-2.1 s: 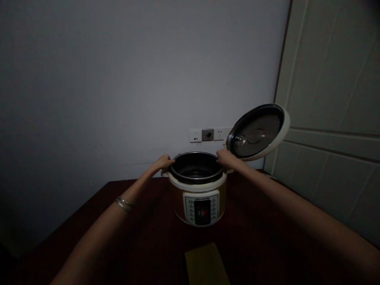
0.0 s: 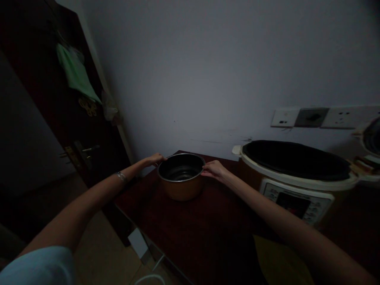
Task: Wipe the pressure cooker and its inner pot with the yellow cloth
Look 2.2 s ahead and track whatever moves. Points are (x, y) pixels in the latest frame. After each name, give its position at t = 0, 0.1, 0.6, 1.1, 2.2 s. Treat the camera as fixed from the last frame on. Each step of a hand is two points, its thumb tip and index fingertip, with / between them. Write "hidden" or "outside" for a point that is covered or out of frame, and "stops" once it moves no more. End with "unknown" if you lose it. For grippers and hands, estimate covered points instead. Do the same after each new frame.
yellow cloth: (281, 263) (281, 263) (281, 263) (281, 263) (324, 231)
left hand: (168, 160)/(164, 164) (168, 161)/(164, 164) (167, 163)/(162, 166) (168, 165)/(161, 166) (262, 132)/(257, 132)
right hand: (203, 168)/(201, 167) (203, 169)/(201, 168) (202, 172)/(200, 171) (221, 198)/(215, 191) (334, 252)/(307, 234)

